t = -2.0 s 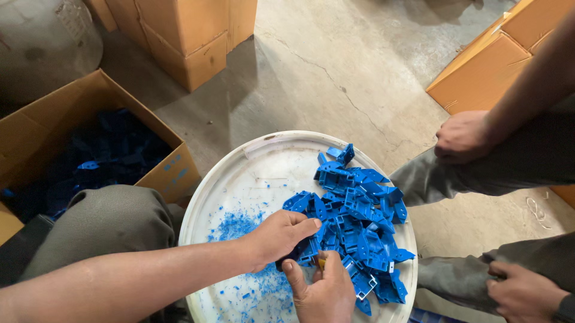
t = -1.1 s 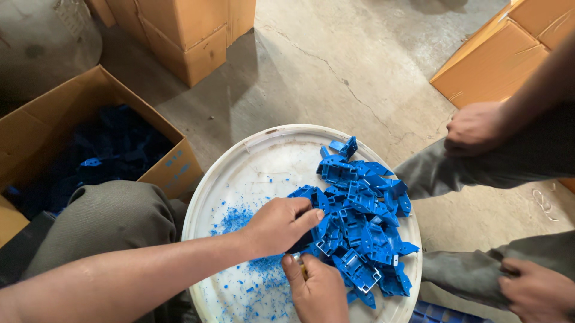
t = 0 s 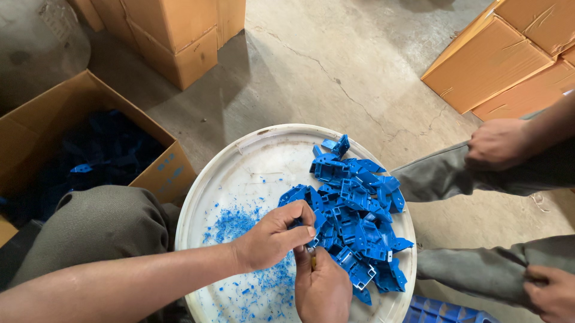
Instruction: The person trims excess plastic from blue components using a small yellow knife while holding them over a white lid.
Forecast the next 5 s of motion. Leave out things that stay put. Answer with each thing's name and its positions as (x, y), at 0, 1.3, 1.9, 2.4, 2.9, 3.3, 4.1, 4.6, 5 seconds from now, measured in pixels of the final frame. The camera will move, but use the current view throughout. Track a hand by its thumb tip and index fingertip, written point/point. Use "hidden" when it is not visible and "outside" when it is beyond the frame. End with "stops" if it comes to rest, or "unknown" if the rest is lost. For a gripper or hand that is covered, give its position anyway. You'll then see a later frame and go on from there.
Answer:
small yellow knife: (313, 260) (307, 257) (306, 256) (301, 258) (307, 259) (297, 263) (295, 271) (293, 271) (291, 274)
blue plastic component: (304, 235) (293, 240) (293, 242) (298, 238) (301, 241) (299, 239) (294, 251) stops
left hand: (311, 233)/(309, 233) (311, 221)/(299, 233) (313, 221)/(297, 232) (314, 217)/(301, 229) (318, 221)/(304, 231) (315, 218)/(302, 229) (310, 226)/(297, 239) (306, 225)/(294, 240) (306, 223)/(296, 238)
right hand: (299, 246)/(309, 262) (262, 263)/(302, 252) (257, 266)/(303, 249) (263, 259)/(297, 256) (264, 260)/(301, 256) (265, 259)/(293, 261) (264, 270)/(292, 273) (266, 274)/(294, 277) (266, 274)/(293, 282)

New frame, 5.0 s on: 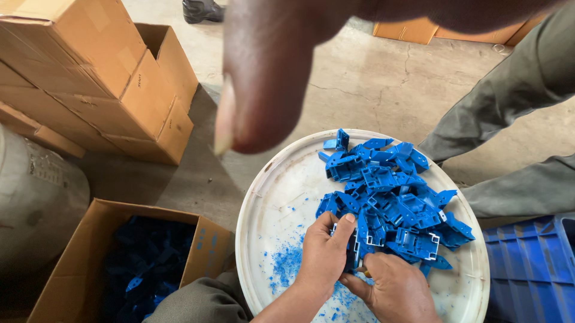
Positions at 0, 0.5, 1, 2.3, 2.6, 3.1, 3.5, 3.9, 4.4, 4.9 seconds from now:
small yellow knife: (363, 267) (378, 267) (384, 269) hidden hidden (375, 234) (375, 236) (371, 239) (367, 240) (373, 241)
blue plastic component: (352, 249) (361, 251) hidden hidden hidden (372, 237) (357, 233) (355, 235) (353, 233) (360, 231)
left hand: (350, 217)/(348, 234) (343, 224)/(344, 238) (341, 235)/(340, 249) (375, 239)/(373, 249) (381, 234)/(377, 243) (371, 216)/(367, 223) (359, 204)/(354, 214) (357, 207)/(351, 217) (353, 208)/(349, 215) (362, 206)/(359, 213)
right hand: (341, 280)/(368, 273) (352, 269)/(372, 276) (367, 269)/(378, 267) (356, 250)/(374, 238) (357, 250)/(377, 238) (351, 247)/(374, 237) (348, 253)/(371, 237) (345, 257)/(369, 242) (344, 257)/(366, 242) (349, 256)/(374, 244)

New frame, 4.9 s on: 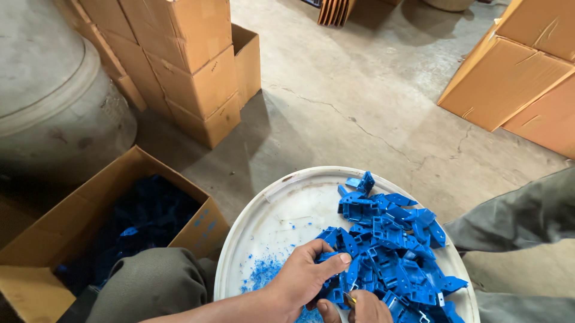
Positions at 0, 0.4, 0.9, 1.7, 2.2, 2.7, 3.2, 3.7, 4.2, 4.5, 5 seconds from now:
small yellow knife: (351, 301) (355, 298) (351, 302) (360, 301) (349, 302) (346, 307) (350, 311) (357, 309) (357, 315) (352, 311) (351, 313)
blue plastic component: (336, 282) (340, 281) (340, 281) (336, 278) (335, 280) (334, 282) (333, 281) (338, 278) (333, 291) (335, 294) (335, 297)
left hand: (347, 258)/(343, 264) (350, 256)/(345, 262) (351, 259)/(344, 264) (347, 258)/(337, 260) (334, 241)/(329, 265) (334, 242)/(328, 267) (332, 240)/(332, 259) (347, 267)/(337, 253) (341, 266)/(335, 274) (341, 269)/(336, 280) (341, 272)/(334, 284)
right hand: (321, 304)/(351, 305) (321, 301)/(352, 300) (322, 300)/(350, 296) (325, 300)/(352, 304) (323, 304)/(350, 302) (326, 303)/(348, 310) (319, 311)/(338, 316) (333, 302)/(344, 293) (333, 311)/(344, 292) (309, 320)/(345, 302) (305, 319)/(341, 309)

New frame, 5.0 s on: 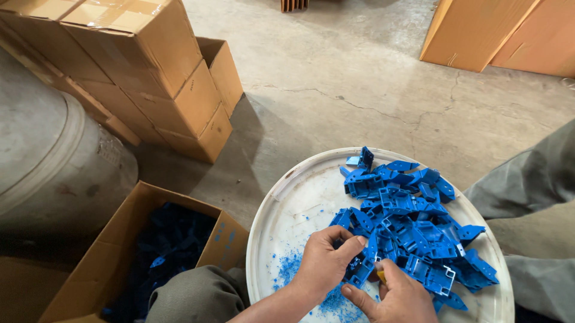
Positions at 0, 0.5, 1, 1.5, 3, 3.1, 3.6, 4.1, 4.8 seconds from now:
small yellow knife: (381, 275) (377, 275) (370, 279) (368, 284) (384, 271) (376, 268) (373, 273) (340, 278) (324, 284)
blue plastic component: (361, 264) (356, 265) (354, 267) (355, 267) (357, 262) (356, 261) (337, 241) (346, 255) (346, 260)
left hand: (362, 240)/(358, 252) (355, 239)/(353, 250) (355, 240)/(352, 252) (355, 240)/(352, 251) (338, 232)/(340, 237) (342, 240)/(352, 252) (335, 216)/(329, 226) (343, 234)/(339, 239) (345, 237)/(338, 241)
right hand: (340, 292)/(371, 274) (335, 289)/(370, 274) (332, 290)/(367, 281) (336, 289)/(369, 292) (367, 268)/(365, 266) (361, 267)/(361, 262) (368, 282)/(365, 269) (341, 295)/(338, 275) (325, 297)/(317, 285)

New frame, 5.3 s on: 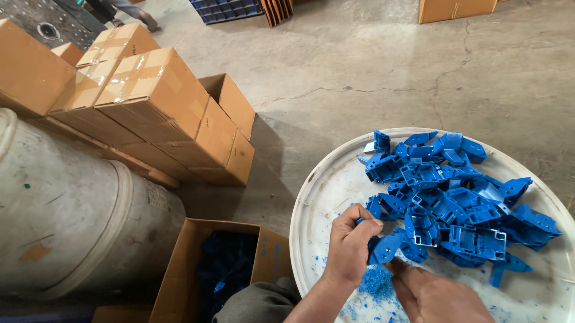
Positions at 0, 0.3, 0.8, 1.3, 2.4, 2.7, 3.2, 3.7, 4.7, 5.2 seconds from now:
small yellow knife: (389, 265) (390, 261) (388, 266) (394, 268) (424, 251) (405, 260) (398, 263) (400, 261) (394, 258) (402, 255)
blue plastic component: (385, 246) (381, 244) (384, 248) (386, 250) (386, 229) (379, 227) (386, 237) (381, 235) stops
left hand: (377, 223)/(373, 231) (371, 221)/(368, 229) (375, 224)/(369, 230) (378, 225)/(373, 235) (377, 222)/(378, 209) (370, 212)/(369, 213) (376, 225)/(375, 227) (370, 221)/(370, 222) (367, 219)/(366, 224) (370, 220)/(367, 226)
right hand: (398, 287)/(392, 258) (401, 284)/(395, 255) (402, 290)/(393, 261) (403, 288)/(396, 267) (425, 258)/(417, 254) (412, 275)/(407, 255) (400, 273)/(395, 266) (400, 277)/(400, 254) (399, 273)/(397, 250) (410, 272)/(404, 250)

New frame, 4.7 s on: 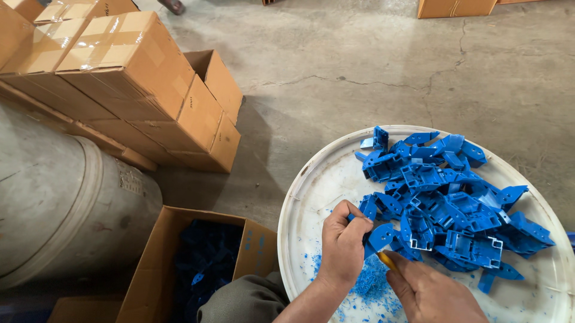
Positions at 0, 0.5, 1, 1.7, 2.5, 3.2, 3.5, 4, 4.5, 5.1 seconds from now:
small yellow knife: (386, 260) (394, 257) (431, 248) (445, 237) (423, 255) (405, 269) (402, 269) (401, 270) (403, 263) (407, 250)
blue plastic component: (378, 237) (380, 239) (388, 259) (375, 231) (382, 234) (382, 255) (382, 253) (380, 252) (381, 250) (377, 242)
left hand: (365, 222)/(364, 226) (368, 223)/(365, 229) (384, 233)/(388, 240) (401, 256)/(381, 219) (386, 244)/(395, 239) (398, 298)/(393, 254) (398, 297)/(393, 258) (403, 292)/(395, 259) (412, 288)/(399, 248) (412, 270)/(392, 232)
right hand: (392, 277)/(389, 252) (403, 276)/(395, 252) (413, 259)/(412, 262) (442, 252)/(428, 232) (416, 224)/(412, 210) (413, 281)/(416, 262) (412, 279)/(416, 260) (411, 280)/(412, 261) (412, 281)/(413, 254) (417, 264)/(412, 254)

